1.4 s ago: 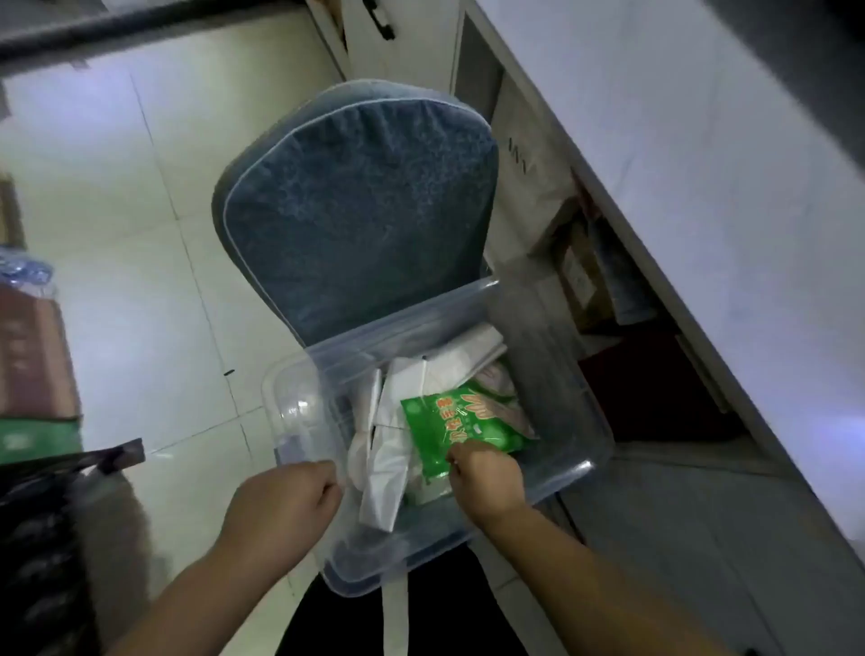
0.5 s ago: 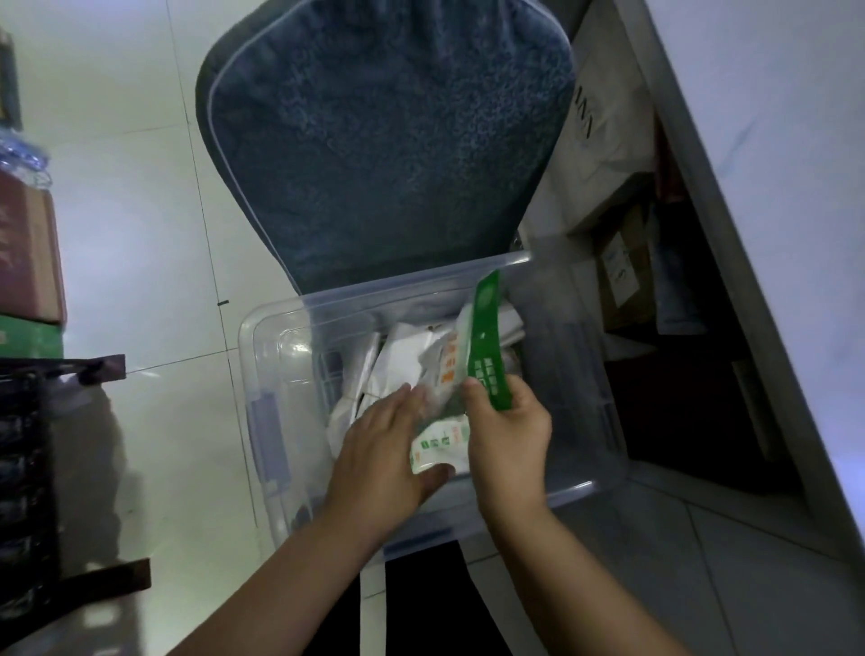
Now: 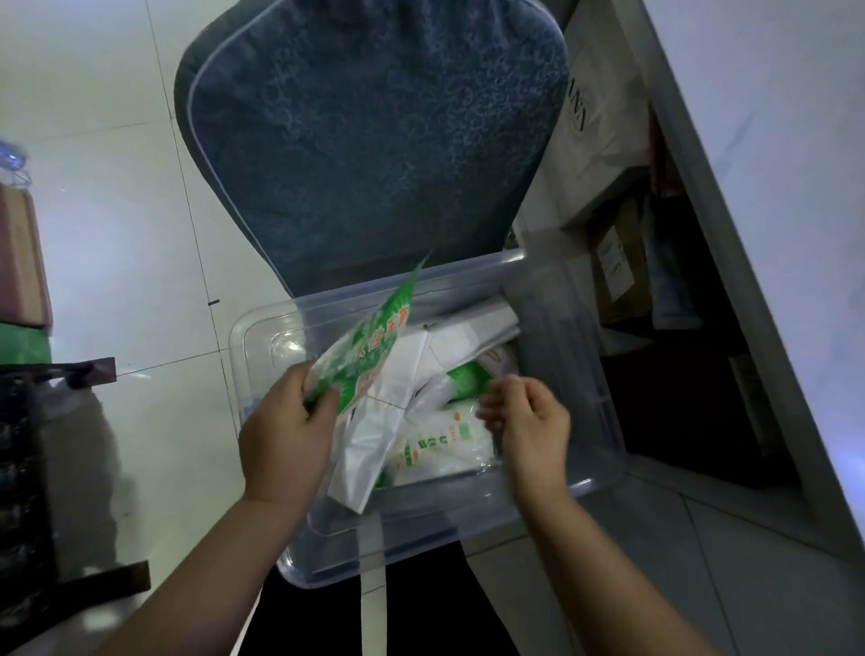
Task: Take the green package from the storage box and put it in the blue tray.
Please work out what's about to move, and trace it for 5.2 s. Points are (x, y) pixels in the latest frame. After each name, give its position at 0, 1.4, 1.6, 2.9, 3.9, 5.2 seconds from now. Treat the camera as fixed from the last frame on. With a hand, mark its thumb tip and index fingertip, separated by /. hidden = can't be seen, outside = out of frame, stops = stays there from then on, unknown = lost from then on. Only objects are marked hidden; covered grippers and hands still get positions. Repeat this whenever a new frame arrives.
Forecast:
green glove package: (365, 349) (307, 285) (308, 265) hidden hidden hidden
green glove package: (466, 380) (442, 383) (448, 463) hidden hidden hidden
left hand: (328, 386)/(324, 380) (329, 349)/(364, 363) (344, 366)/(409, 397) unknown
right hand: (504, 384)/(486, 396) (442, 575)/(441, 585) outside unknown

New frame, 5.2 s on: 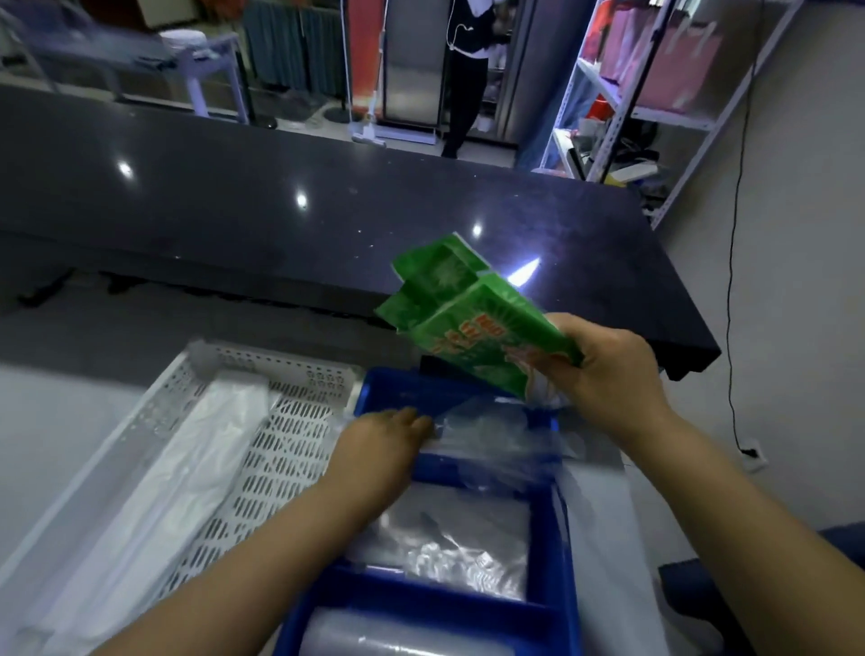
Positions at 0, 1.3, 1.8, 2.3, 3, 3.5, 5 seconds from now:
green glove package: (446, 284) (485, 289) (419, 404) (422, 385) (460, 370) stops
green glove package: (484, 335) (516, 351) (428, 424) (430, 415) (457, 405) stops
loose clear plastic gloves: (489, 440) (485, 434) (464, 553) (460, 543) (470, 556) (461, 480) (458, 436)
left hand: (397, 469)/(414, 450) (399, 467)/(416, 442) (375, 568)/(386, 553) (375, 567)/(391, 552) (393, 547)/(412, 530) (401, 467)/(438, 410) (395, 441)/(412, 430)
right hand: (525, 356)/(523, 325) (556, 371)/(555, 346) (475, 422)/(464, 403) (460, 403)/(469, 364) (421, 553)/(412, 405) (506, 511)/(495, 503) (503, 430)/(497, 436)

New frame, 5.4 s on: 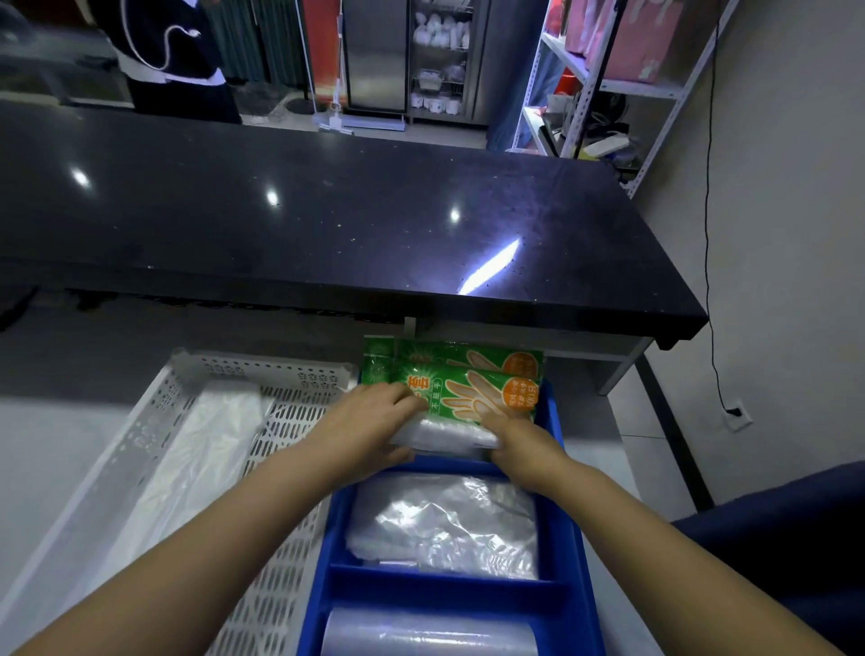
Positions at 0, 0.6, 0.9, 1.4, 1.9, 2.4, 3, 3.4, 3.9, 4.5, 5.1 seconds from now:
left hand: (410, 455)/(427, 404) (397, 450)/(410, 429) (385, 465)/(408, 451) (417, 448)/(401, 450) (408, 456)/(413, 438) (404, 431)/(413, 415) (374, 424)/(383, 426) (385, 437)/(399, 398) (386, 436)/(395, 411) (383, 436)/(403, 421) (395, 416)/(405, 404)
right hand: (491, 447)/(471, 425) (505, 456)/(502, 445) (501, 444)/(490, 433) (467, 447)/(483, 444) (491, 436)/(494, 444) (472, 460)/(492, 466) (511, 437)/(494, 433) (513, 439)/(499, 442) (495, 443)/(490, 453) (522, 444)/(505, 437) (500, 443)/(479, 418)

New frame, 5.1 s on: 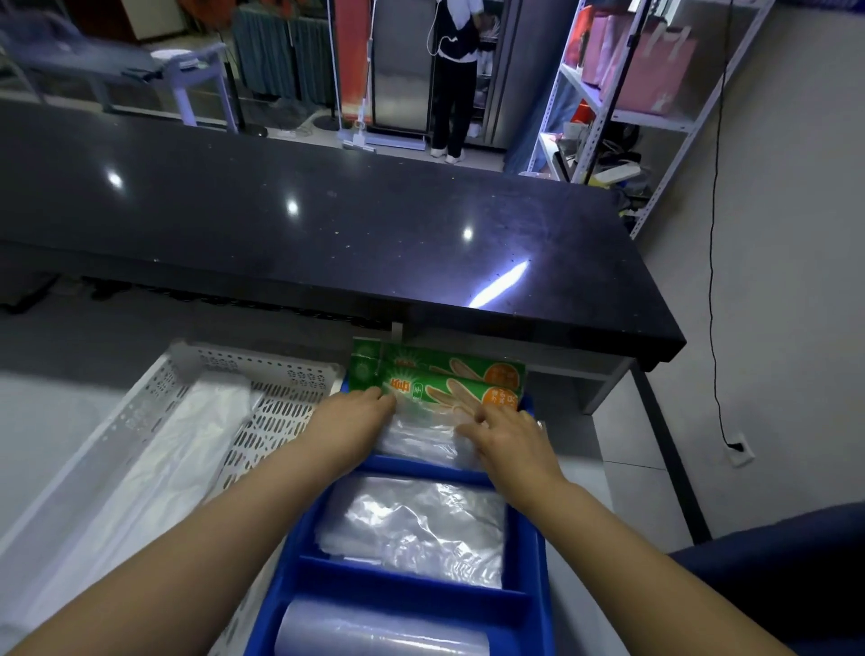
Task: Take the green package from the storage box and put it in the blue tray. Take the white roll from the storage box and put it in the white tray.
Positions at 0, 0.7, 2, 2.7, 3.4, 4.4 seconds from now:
loose clear plastic gloves: (427, 436) (456, 432) stops
left hand: (373, 418)/(384, 407) (243, 519)/(247, 492) unknown
right hand: (473, 451)/(455, 426) (333, 483)/(325, 482) outside outside outside outside

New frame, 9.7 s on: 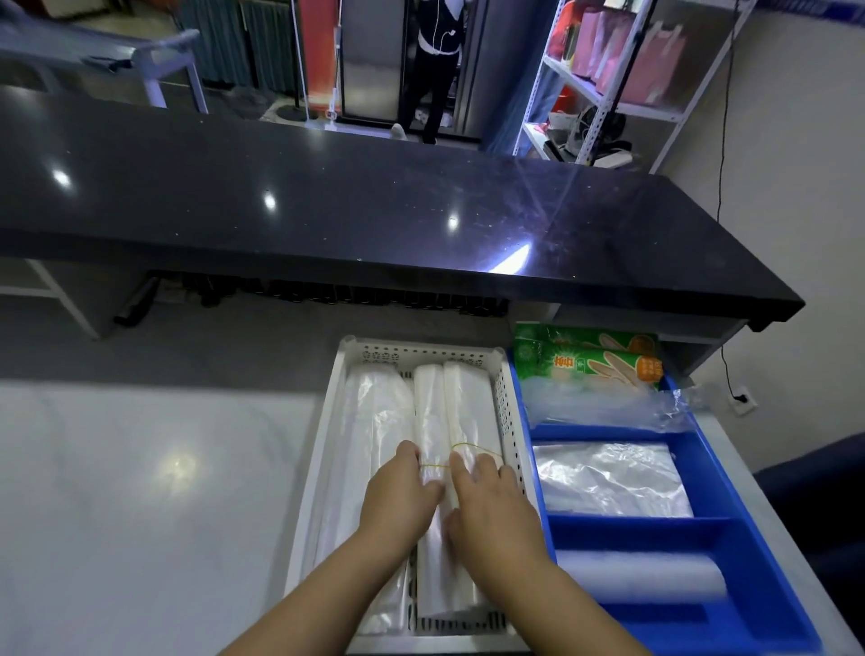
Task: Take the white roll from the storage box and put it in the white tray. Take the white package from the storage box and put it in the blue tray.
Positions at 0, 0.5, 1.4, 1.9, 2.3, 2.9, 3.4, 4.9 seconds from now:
left hand: (435, 475)/(422, 467) (434, 481)/(427, 483) (364, 488)/(362, 460) outside outside outside outside unknown
right hand: (455, 496)/(455, 442) (458, 502)/(445, 466) (420, 466)/(400, 454) outside outside outside outside outside

